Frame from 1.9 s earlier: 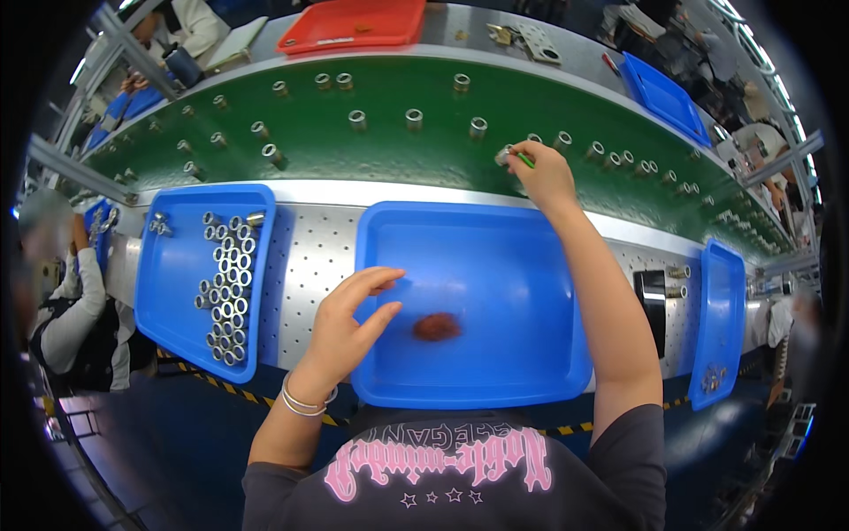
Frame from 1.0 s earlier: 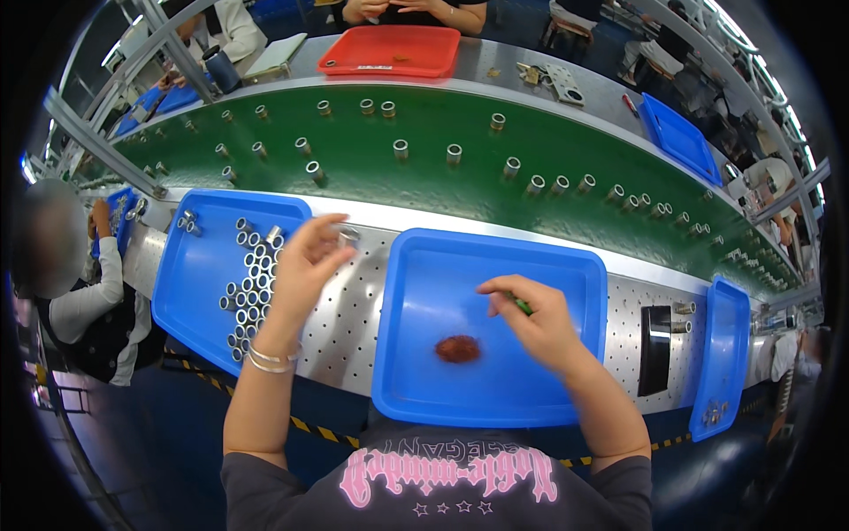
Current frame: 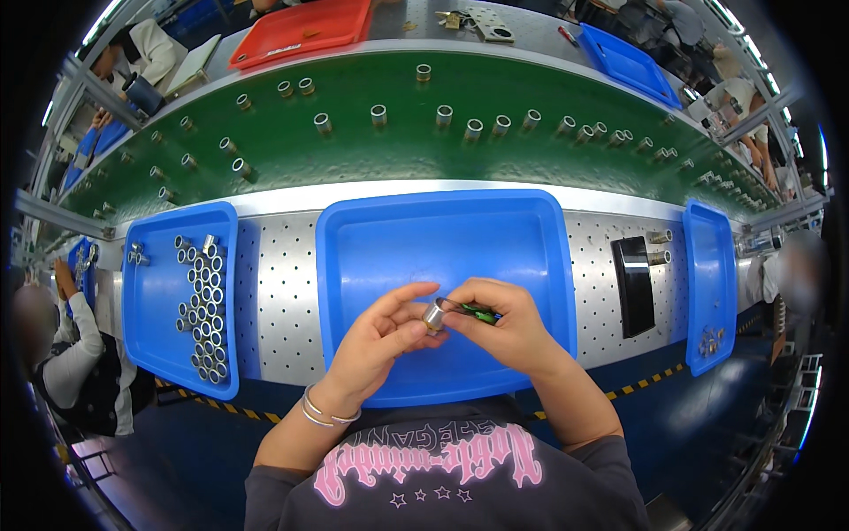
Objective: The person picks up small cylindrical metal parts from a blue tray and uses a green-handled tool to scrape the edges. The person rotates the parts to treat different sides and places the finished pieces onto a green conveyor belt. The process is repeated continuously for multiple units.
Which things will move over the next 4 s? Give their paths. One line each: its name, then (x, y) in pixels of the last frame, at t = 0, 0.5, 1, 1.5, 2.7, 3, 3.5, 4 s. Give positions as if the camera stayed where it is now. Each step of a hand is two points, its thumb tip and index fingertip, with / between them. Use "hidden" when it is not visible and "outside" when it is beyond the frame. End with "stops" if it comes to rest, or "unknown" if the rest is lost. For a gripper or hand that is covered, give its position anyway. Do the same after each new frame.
green-handled snips: (475, 312) (490, 314) (492, 317) (489, 305) (501, 295) (473, 307) (466, 305) (464, 309)
cylindrical metal part: (434, 316) (424, 314) (415, 302) (400, 307) (396, 306) (403, 310) (415, 311) (416, 313)
left hand: (426, 328)/(431, 287) (428, 336)/(427, 289) (420, 322)/(417, 278) (416, 326)/(405, 285) (400, 326)/(402, 279) (408, 332)/(407, 283) (395, 325)/(400, 319) (414, 330)/(419, 285)
right hand: (448, 320)/(448, 308) (460, 320)/(460, 315) (458, 319)/(459, 312) (459, 306)/(463, 292) (468, 294)/(470, 290) (444, 307)/(442, 291) (439, 312)/(437, 307) (438, 315)/(433, 310)

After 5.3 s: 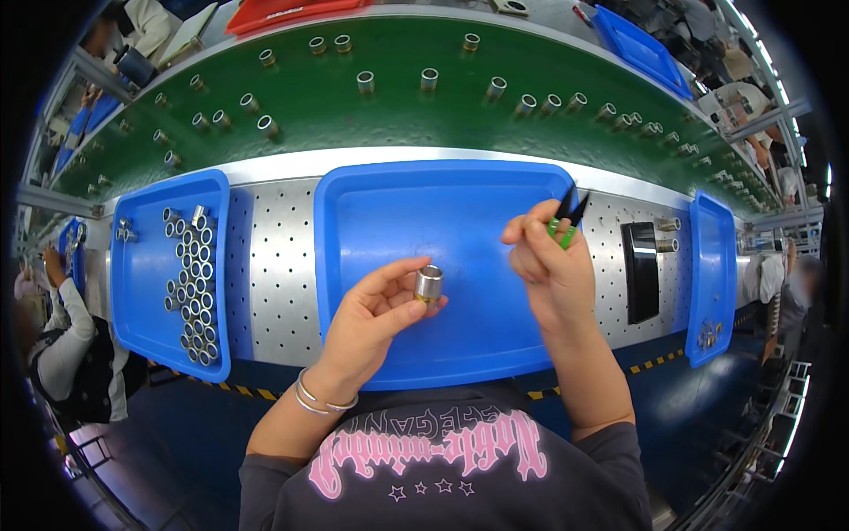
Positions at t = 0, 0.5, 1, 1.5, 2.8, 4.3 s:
green-handled snips: (566, 220) (563, 258) (531, 281) (482, 219) (456, 284) (469, 294)
cylindrical metal part: (428, 284) (418, 273) (418, 276) (409, 263) hidden (422, 272)
left hand: (424, 306)/(427, 259) (409, 290)/(413, 248) (412, 298)/(413, 250) (407, 281)/(406, 240) unknown
right hand: (533, 221)/(530, 222) (509, 273)/(513, 266) (459, 299)/(461, 286) (472, 247)/(461, 207) (451, 289)/(454, 280) (460, 295)/(455, 276)

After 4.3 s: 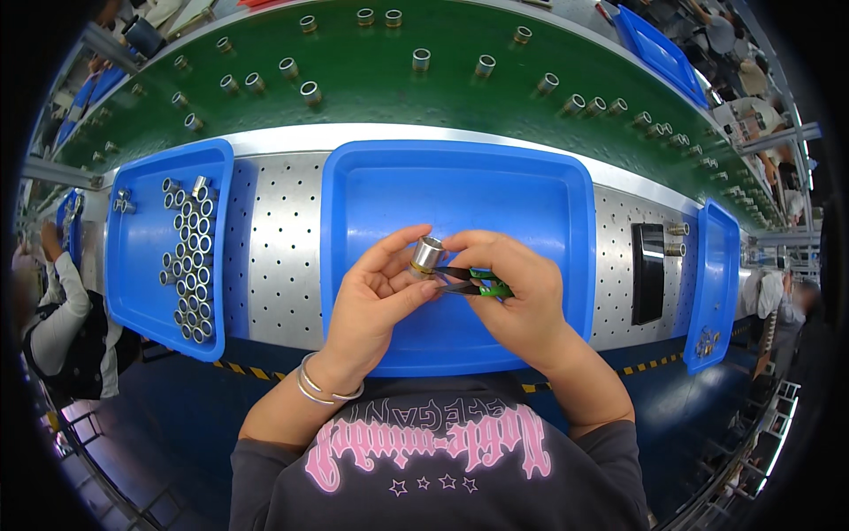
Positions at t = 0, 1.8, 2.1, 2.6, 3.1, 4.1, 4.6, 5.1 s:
green-handled snips: (475, 283) (541, 256) (575, 236) (596, 217) (570, 207) (581, 202) (581, 204) (581, 219)
cylindrical metal part: (426, 256) (377, 227) (354, 233) (341, 210) (347, 242) (341, 216) (342, 219) (343, 229)
left hand: (432, 285)/(426, 228) (375, 238)/(389, 204) (353, 246)/(362, 213) (341, 225)/(350, 193) (357, 254)/(356, 233) (342, 231)/(348, 196) (344, 233)/(351, 197) (342, 241)/(350, 206)
right hand: (465, 284)/(461, 263) (528, 255)/(531, 244) (560, 230)/(560, 223) (580, 210)/(569, 209) (560, 214)/(562, 215) (565, 206)/(575, 221) (567, 207)/(574, 221) (567, 220)/(578, 239)

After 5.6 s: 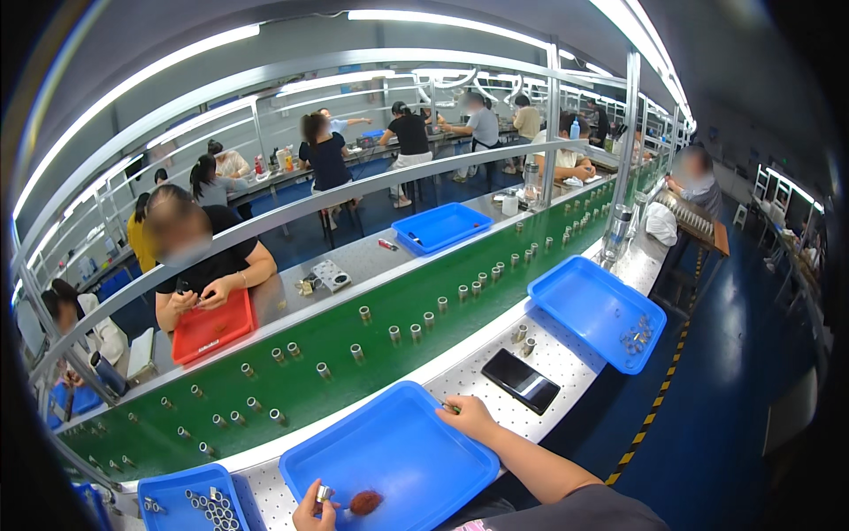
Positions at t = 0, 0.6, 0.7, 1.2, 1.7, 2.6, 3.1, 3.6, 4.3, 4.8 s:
green-handled snips: (450, 408) (394, 466) (382, 475) (384, 481) (401, 475) (383, 481) (379, 482) (382, 483) (389, 478) (380, 466)
cylindrical metal part: (324, 495) (325, 476) (321, 477) (337, 479) (338, 481) (332, 480) (338, 481) stops
left hand: (324, 503)/(316, 484) (327, 487)/(327, 473) (326, 489)/(324, 475) (352, 491)/(343, 472) (356, 494)/(346, 471) (341, 489)/(340, 472) (359, 494)/(344, 472) stops
right hand: (437, 412)/(456, 414) (388, 474)/(386, 459) (379, 482)/(376, 467) (381, 488)/(376, 477) (394, 488)/(383, 473) (380, 489)/(372, 477) (375, 488)/(368, 479) (379, 489)/(371, 481) (380, 487)/(373, 475) (368, 473)/(360, 466)

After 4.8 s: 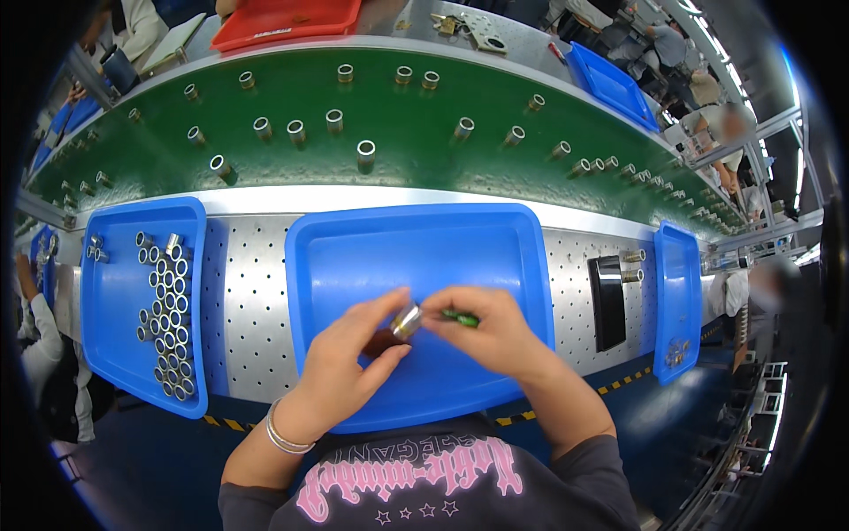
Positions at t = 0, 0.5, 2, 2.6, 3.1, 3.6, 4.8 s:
green-handled snips: (458, 317) (447, 127) (470, 352) (489, 346) (487, 316) (484, 267) (475, 293)
cylindrical metal part: (406, 323) (443, 135) (476, 151) stops
cylindrical metal part: (366, 153) (366, 153) (395, 318) (398, 322) (403, 332) (414, 335) (389, 310)
left hand: (400, 351)/(404, 297) (372, 351)/(383, 324) (398, 345)/(396, 293) (397, 350)/(392, 293) (403, 357)/(403, 307) (409, 355)/(412, 307) (387, 331)/(384, 289)
right hand: (434, 318)/(427, 301) (438, 133)/(441, 125) (436, 360)/(435, 350) (461, 348)/(456, 334) (452, 331)/(450, 322) (448, 280)/(447, 280) (461, 317)/(451, 267)

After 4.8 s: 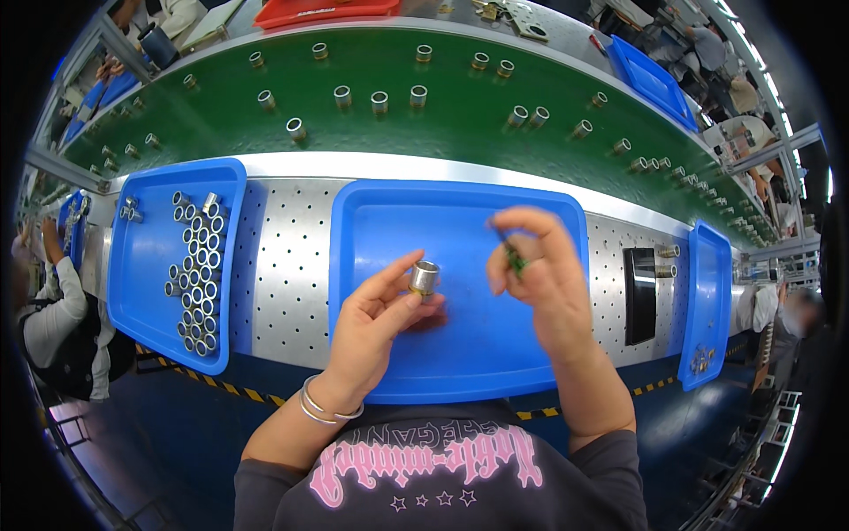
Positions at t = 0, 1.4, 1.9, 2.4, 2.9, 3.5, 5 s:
green-handled snips: (512, 255) (451, 306) (470, 298) (463, 309) (490, 309) (486, 285) (450, 269)
cylindrical metal part: (423, 279) (413, 283) (417, 283) (417, 288) (418, 298) (399, 281) (402, 276)
left hand: (420, 296)/(420, 255) (411, 300)/(411, 258) (405, 291)/(411, 257) (423, 312)/(422, 261) (417, 314)/(430, 273) (397, 300)/(402, 258) (402, 319)/(397, 260)
right hand: (498, 277)/(490, 228) (436, 314)/(441, 295) (456, 304)/(453, 288) (452, 310)/(448, 292) (477, 308)/(470, 290) (458, 297)/(463, 266) (426, 263)/(420, 257)

